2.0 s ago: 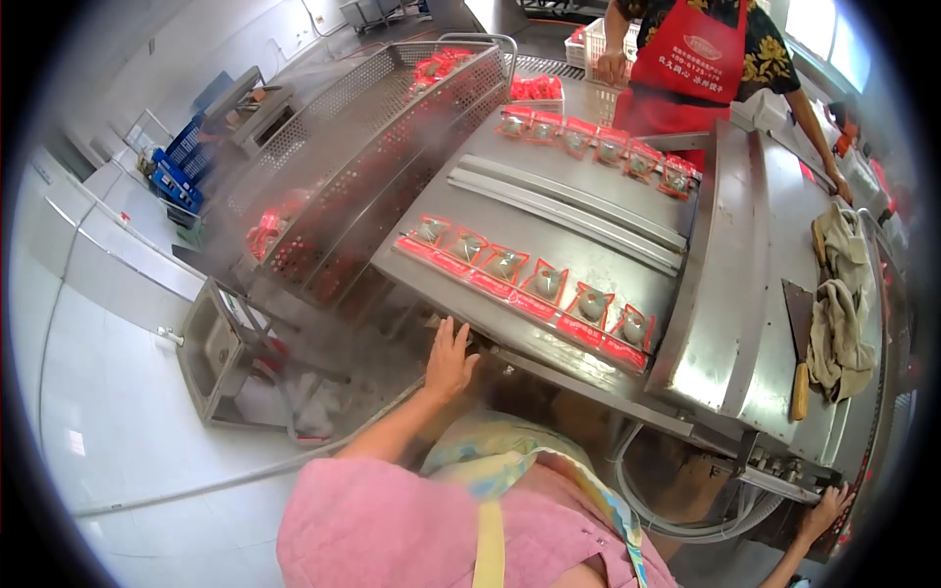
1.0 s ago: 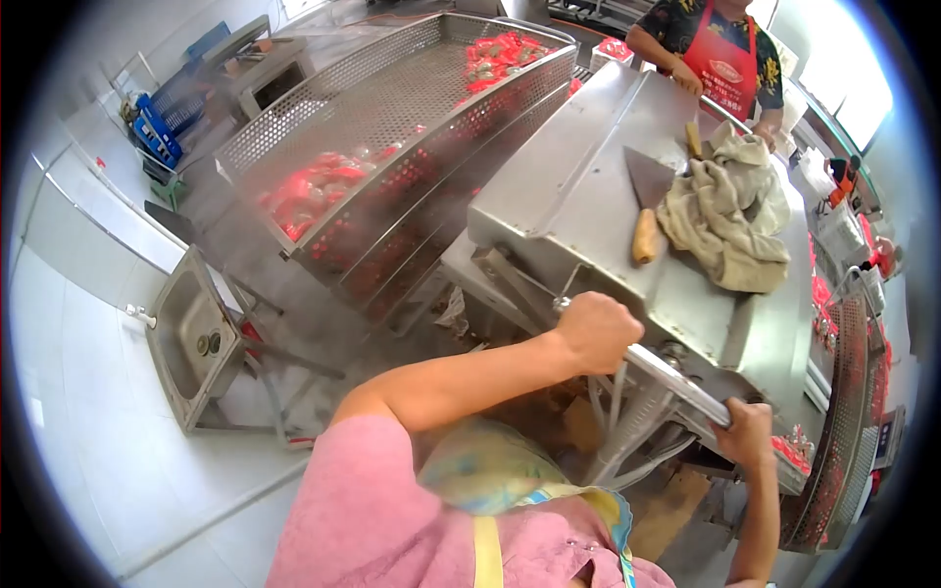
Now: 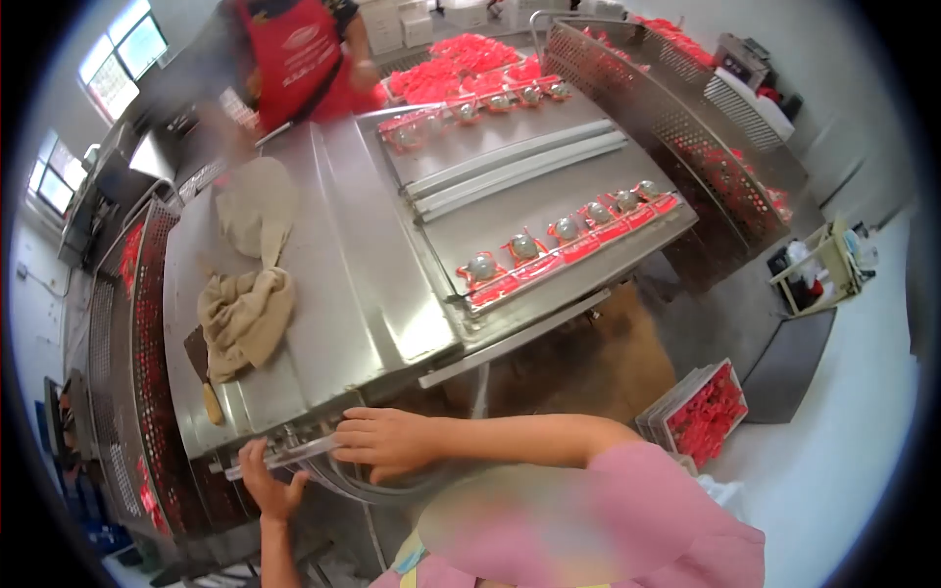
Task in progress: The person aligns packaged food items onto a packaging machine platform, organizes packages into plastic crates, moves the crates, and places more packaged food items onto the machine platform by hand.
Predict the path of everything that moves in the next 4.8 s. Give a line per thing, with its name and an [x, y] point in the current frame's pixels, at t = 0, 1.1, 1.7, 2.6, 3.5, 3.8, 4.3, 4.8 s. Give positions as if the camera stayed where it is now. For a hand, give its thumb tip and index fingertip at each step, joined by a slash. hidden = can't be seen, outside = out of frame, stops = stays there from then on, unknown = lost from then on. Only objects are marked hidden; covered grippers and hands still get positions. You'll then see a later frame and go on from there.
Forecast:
bunch of sealed red egg packets: [566, 243] [603, 198] [628, 186] [742, 160] [761, 183] [761, 183] hidden hidden
empty white plastic crate: hidden hidden hidden hidden [701, 558] [701, 558] [674, 582] [705, 571]
left hand: [310, 472]/[263, 443] [560, 215]/[528, 200] [587, 185]/[584, 193] [726, 157]/[721, 143] [732, 159]/[733, 158] [744, 132]/[741, 125] [724, 521]/[703, 514] [732, 525]/[722, 529]
right hand: [378, 482]/[340, 453] [625, 205]/[623, 180] [614, 169]/[606, 194] [751, 177]/[750, 163] [786, 263]/[794, 260] [776, 377]/[777, 380] outside outside

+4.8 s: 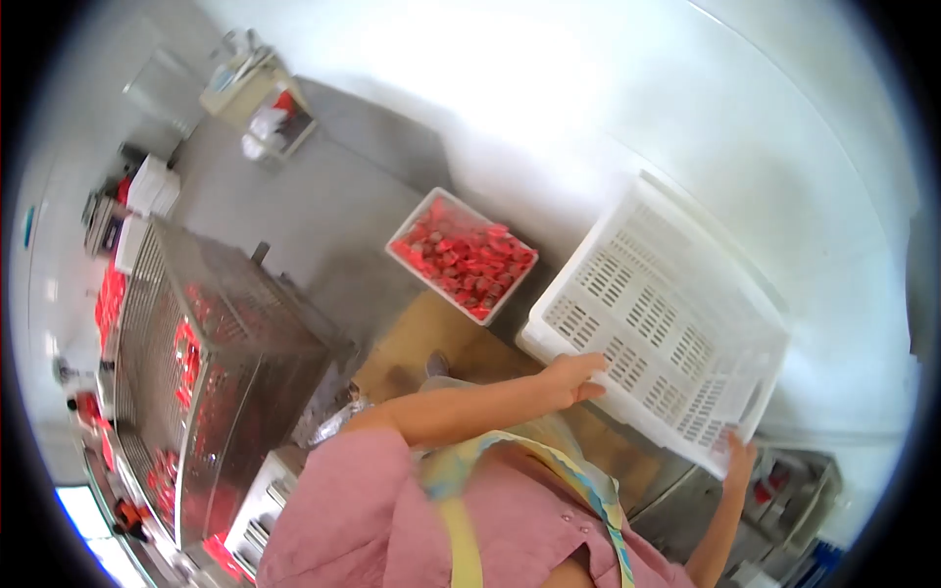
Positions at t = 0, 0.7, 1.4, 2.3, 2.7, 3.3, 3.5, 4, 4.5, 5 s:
empty white plastic crate: [662, 323] [405, 212] [331, 170] [259, 169] [255, 193] stops
white crate full of red packets: [462, 256] [462, 256] [462, 256] [462, 256] [462, 256] [462, 256] [462, 256] [499, 276] [500, 276] [488, 275]
left hand: [600, 364]/[604, 354] [339, 247]/[348, 254] [307, 166]/[314, 167] [241, 173]/[242, 173] [255, 201]/[250, 210] [407, 251]/[398, 252] [418, 244]/[412, 244] [441, 219]/[437, 225] [452, 217]/[448, 229] [430, 218]/[421, 231]
right hand: [732, 435]/[731, 430] [462, 226]/[474, 216] [317, 178]/[324, 149] [366, 171]/[374, 171] [364, 180]/[373, 182] [501, 316]/[511, 323] [531, 313]/[529, 327] [569, 306]/[563, 310] [559, 291]/[551, 291] [561, 272]/[554, 274]

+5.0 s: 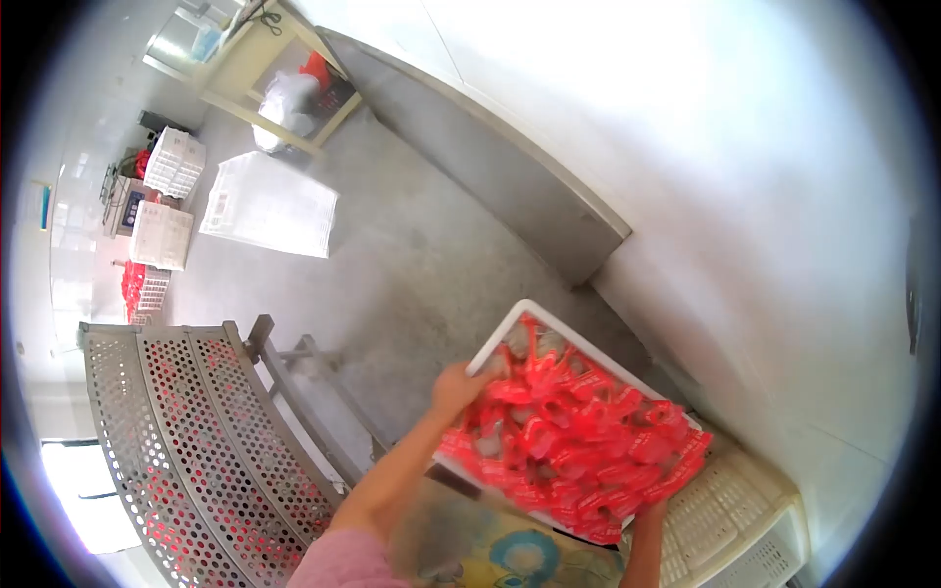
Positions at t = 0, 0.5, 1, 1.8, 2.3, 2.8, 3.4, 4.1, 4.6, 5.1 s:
white crate full of red packets: [570, 426] [526, 519] outside [587, 576] outside outside outside outside outside outside
left hand: [499, 372]/[481, 377] [334, 456]/[341, 466] [251, 556]/[307, 563] [435, 546]/[478, 512] outside outside outside outside outside outside
right hand: [669, 472]/[659, 455] outside/[693, 579] unknown

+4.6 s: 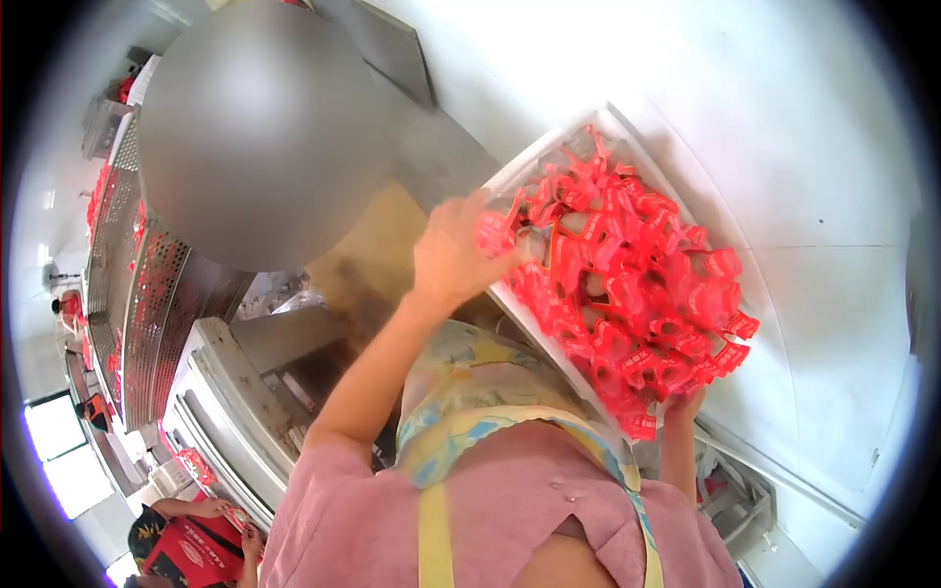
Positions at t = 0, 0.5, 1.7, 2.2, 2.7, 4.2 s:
white crate full of red packets: [615, 276] [604, 293] [607, 274] stops
left hand: [509, 240]/[485, 197] [498, 254]/[488, 228] [534, 213]/[535, 203] [490, 244]/[502, 230] [471, 298]/[484, 284] [464, 373]/[452, 372]
right hand: [688, 367]/[687, 357] [699, 355]/[691, 344] [618, 198]/[634, 130] [618, 132]/[620, 132] [634, 114]/[626, 103] [668, 133]/[658, 122]

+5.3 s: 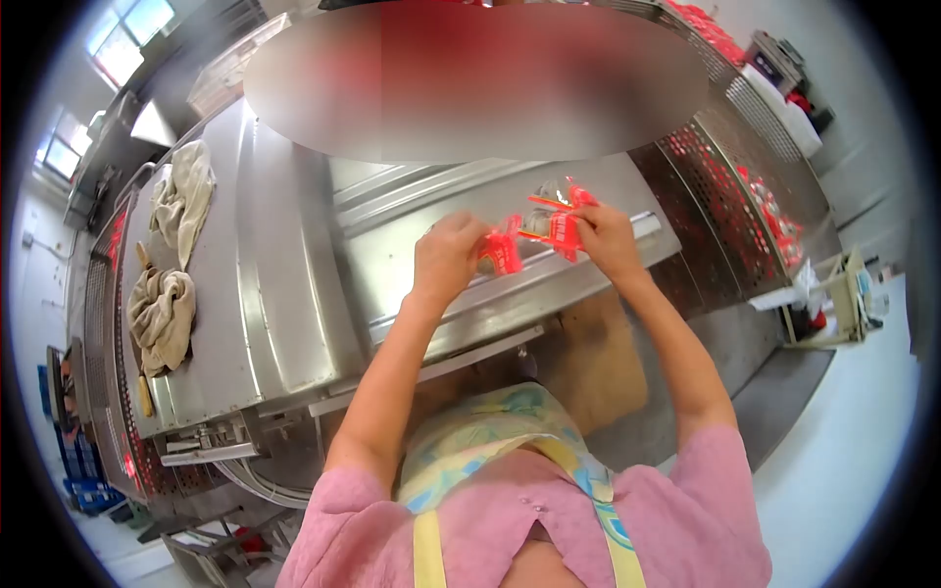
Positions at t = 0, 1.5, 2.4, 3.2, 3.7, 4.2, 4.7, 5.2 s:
red egg packet: [497, 250] [442, 270] [391, 278] [399, 286] [404, 285] [400, 294] stops
red egg packet: hidden [497, 246] [497, 246] [497, 246] [497, 246] [493, 245] [449, 254] [453, 256]
red egg packet: [562, 203] [545, 167] stops
left hand: [482, 242]/[488, 232] [435, 280]/[433, 290] [376, 293]/[361, 295] [393, 317]/[393, 315] [411, 314]/[412, 307] [496, 251]/[497, 267] [440, 280]/[425, 279] [438, 279]/[423, 271]
right hand: [579, 222]/[576, 216] [446, 279]/[447, 297] [414, 284]/[425, 286] [419, 289]/[430, 289] [488, 291]/[489, 289] [508, 241]/[511, 265] [472, 260]/[487, 264] [475, 273]/[485, 263]

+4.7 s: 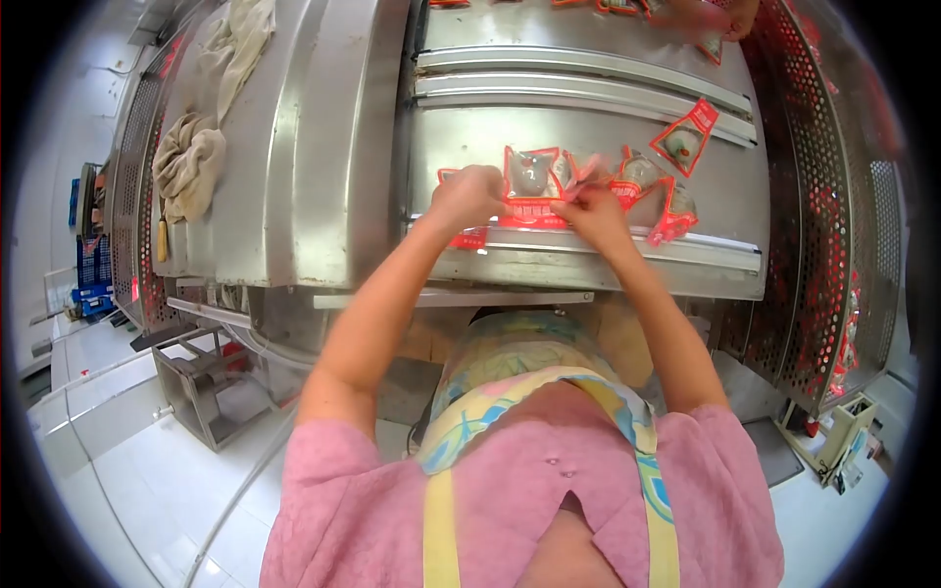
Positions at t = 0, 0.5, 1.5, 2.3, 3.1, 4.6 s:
red egg packet: [532, 184] [536, 184] [525, 197] [520, 214] [526, 201] [517, 205]
red egg packet: [582, 175] [582, 175] [582, 175] [582, 175] [582, 175] [595, 198]
red egg packet: [634, 176] [634, 176] [634, 176] [634, 176] [636, 173] [656, 159]
left hand: [509, 210]/[494, 199] [508, 206]/[495, 190] [436, 239]/[443, 221] [433, 237]/[436, 235] [543, 214]/[540, 195] [573, 204]/[565, 172]
right hand: [555, 204]/[569, 213] [552, 215]/[568, 206] [511, 257]/[515, 232] [468, 187]/[475, 177] [613, 216]/[610, 203] [622, 216]/[626, 218]

